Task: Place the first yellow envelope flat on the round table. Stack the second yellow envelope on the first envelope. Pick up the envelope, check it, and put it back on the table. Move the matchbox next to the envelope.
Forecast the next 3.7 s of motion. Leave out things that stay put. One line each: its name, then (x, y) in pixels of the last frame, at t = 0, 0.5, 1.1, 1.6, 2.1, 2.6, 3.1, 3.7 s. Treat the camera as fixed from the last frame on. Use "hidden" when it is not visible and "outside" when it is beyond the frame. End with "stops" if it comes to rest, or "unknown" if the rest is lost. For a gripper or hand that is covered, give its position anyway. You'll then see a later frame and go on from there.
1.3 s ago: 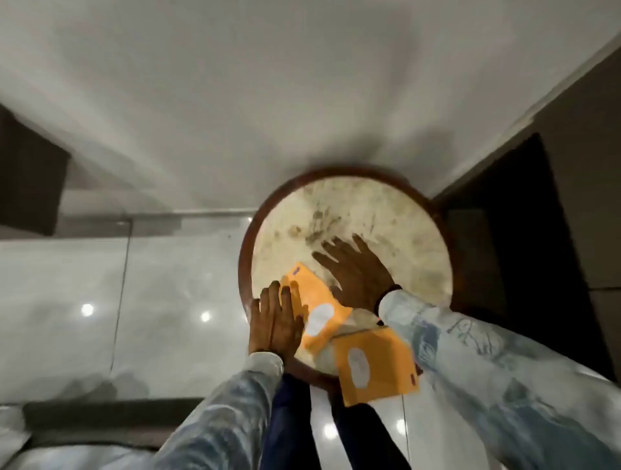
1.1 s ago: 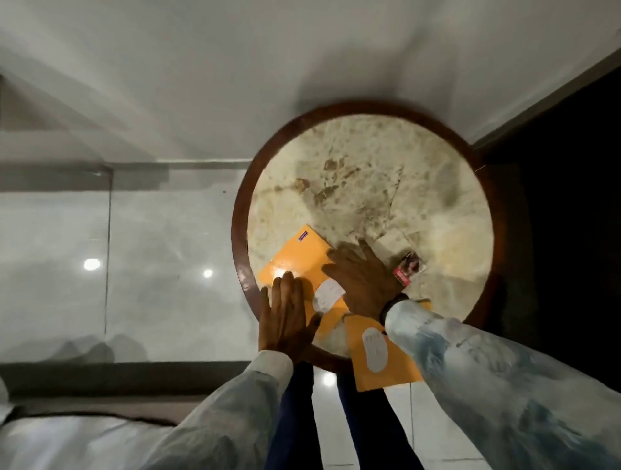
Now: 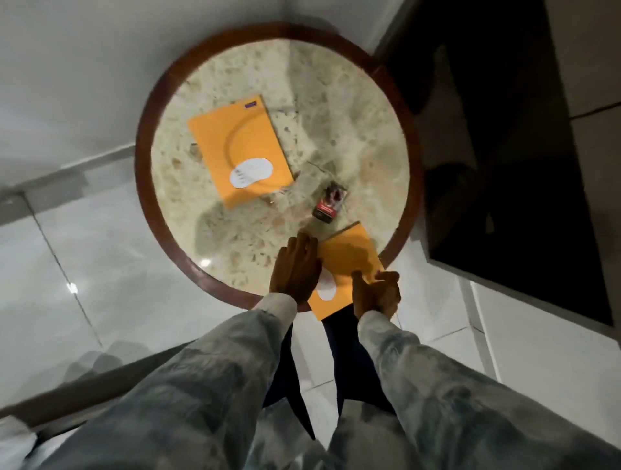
yellow envelope with white label: (241, 152) (241, 152) (232, 120) (222, 85) hidden hidden hidden hidden
yellow envelope with white label: hidden (347, 258) (242, 154) (228, 115) (220, 135) (226, 150) stops
small red and black matchbox: (330, 202) (330, 202) (330, 202) (330, 202) (330, 202) (330, 202) (330, 202) (303, 117)

